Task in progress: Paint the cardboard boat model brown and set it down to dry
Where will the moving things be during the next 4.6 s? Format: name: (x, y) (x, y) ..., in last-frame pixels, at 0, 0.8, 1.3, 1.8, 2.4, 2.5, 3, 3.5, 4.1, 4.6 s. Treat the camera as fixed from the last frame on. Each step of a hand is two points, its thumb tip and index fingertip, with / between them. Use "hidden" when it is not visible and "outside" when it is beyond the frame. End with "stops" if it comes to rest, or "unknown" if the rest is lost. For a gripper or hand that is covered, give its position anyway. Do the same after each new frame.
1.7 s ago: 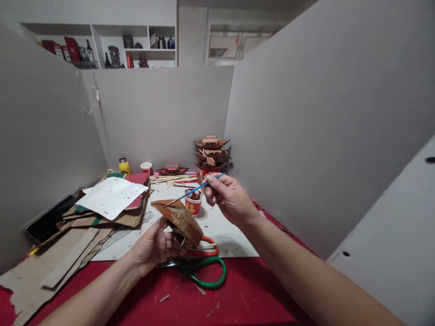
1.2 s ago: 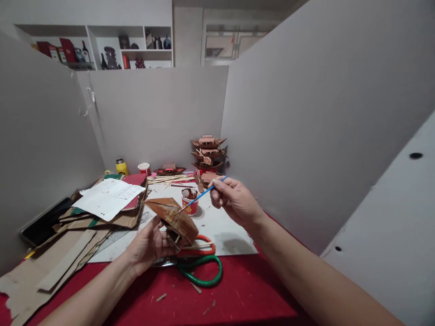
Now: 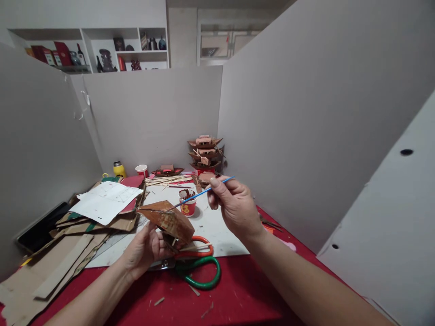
thin blue paintbrush: (201, 193) (206, 203) (199, 199) (200, 199) (199, 194) (195, 192) (187, 192) (198, 195) (199, 195) (214, 177)
left hand: (158, 217)/(174, 219) (158, 214)/(171, 210) (160, 215)/(174, 213) (157, 215)/(174, 218) (160, 214)/(176, 214) (161, 215)/(177, 214) (161, 218)/(178, 217) (161, 217)/(178, 216) (158, 218)/(178, 215) (154, 216)/(170, 212)
right hand: (210, 179)/(210, 195) (215, 188)/(214, 204) (211, 186)/(209, 200) (212, 185)/(209, 198) (212, 180)/(209, 196) (208, 178)/(206, 195) (197, 174)/(199, 189) (207, 177)/(208, 193) (212, 179)/(211, 194) (222, 167)/(223, 180)

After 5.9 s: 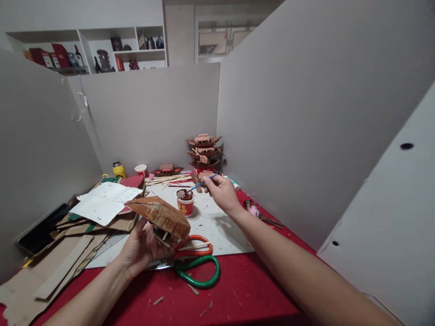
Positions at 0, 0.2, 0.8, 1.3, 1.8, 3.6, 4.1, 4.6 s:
thin blue paintbrush: (200, 184) (207, 179) (198, 194) (200, 194) (203, 193) (198, 186) (208, 179) (194, 189)
right hand: (201, 175)/(205, 186) (211, 170)/(213, 181) (207, 184)/(205, 195) (212, 181)/(209, 192) (214, 181)/(212, 194) (196, 181)/(199, 191) (214, 169)/(216, 181) (206, 176)/(206, 188)

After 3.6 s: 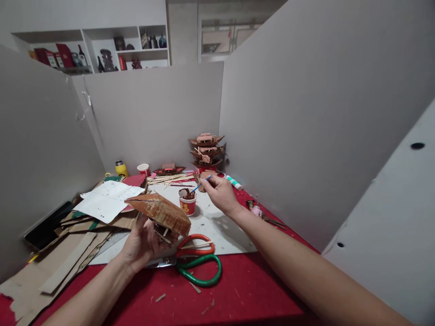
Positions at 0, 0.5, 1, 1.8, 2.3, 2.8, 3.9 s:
thin blue paintbrush: (200, 185) (211, 178) (197, 188) (202, 189) (195, 191) stops
right hand: (198, 180)/(202, 190) (217, 168)/(219, 180) (209, 174)/(209, 187) (213, 177)/(215, 190) (208, 176)/(208, 190) (204, 176)/(205, 194) (202, 176)/(204, 197)

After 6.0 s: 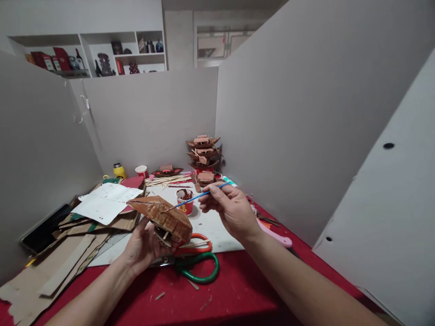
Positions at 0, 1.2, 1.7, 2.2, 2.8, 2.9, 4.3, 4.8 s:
thin blue paintbrush: (200, 195) (198, 198) (196, 196) (196, 199) (203, 199) (205, 197) (187, 180) (198, 191)
left hand: (153, 213)/(169, 221) (157, 215)/(172, 215) (157, 214)/(171, 214) (156, 214)/(171, 214) (156, 214)/(169, 216) (157, 215)/(170, 216) (156, 218)/(170, 217) (150, 217)/(165, 212)
right hand: (212, 187)/(205, 193) (208, 189)/(199, 196) (209, 189)/(200, 194) (208, 192)/(198, 196) (215, 190)/(208, 194) (218, 188)/(210, 193) (197, 171)/(190, 179) (208, 179)/(205, 187)

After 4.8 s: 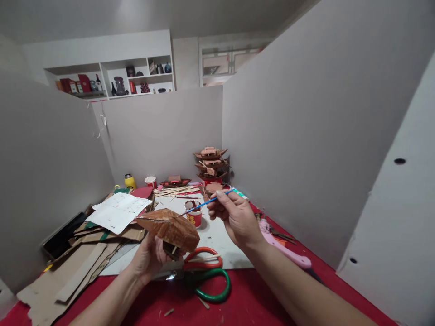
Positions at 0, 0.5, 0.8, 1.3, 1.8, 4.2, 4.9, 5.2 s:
brown cardboard boat model: (171, 230) (174, 228) (174, 234) (167, 240) (164, 242) (173, 234) (172, 231) (172, 228)
thin blue paintbrush: (206, 203) (216, 204) (215, 202) (223, 203) (223, 211) (203, 233) (210, 237) (208, 237)
left hand: (160, 227)/(174, 223) (158, 224)/(178, 226) (159, 226)/(177, 226) (159, 234)/(173, 239) (154, 234)/(169, 238) (164, 230)/(183, 231) (163, 227)/(182, 227) (160, 224)/(178, 225)
right hand: (215, 191)/(212, 199) (218, 198)/(219, 202) (217, 197)/(216, 199) (226, 200)/(224, 201) (225, 209)/(221, 209) (219, 251)/(212, 234) stops

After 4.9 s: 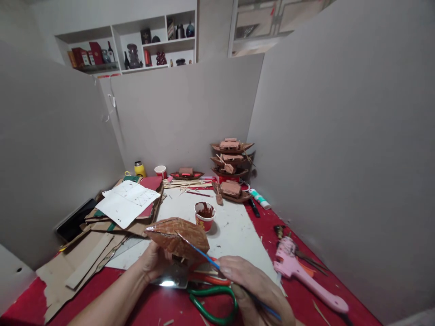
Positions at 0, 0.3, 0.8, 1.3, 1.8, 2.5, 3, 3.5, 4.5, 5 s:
thin blue paintbrush: (224, 273) (222, 273) (226, 270) (227, 269) (229, 264) (235, 257) (229, 259) (225, 266) (226, 273) (225, 265)
right hand: (236, 285)/(226, 272) (234, 289)/(225, 276) (235, 278)/(223, 268) (239, 279)/(224, 266) (238, 276)/(226, 263) (239, 266)/(229, 254) (235, 268)/(225, 256) (236, 279)/(222, 263) (237, 284)/(221, 270) (235, 275)/(222, 262)

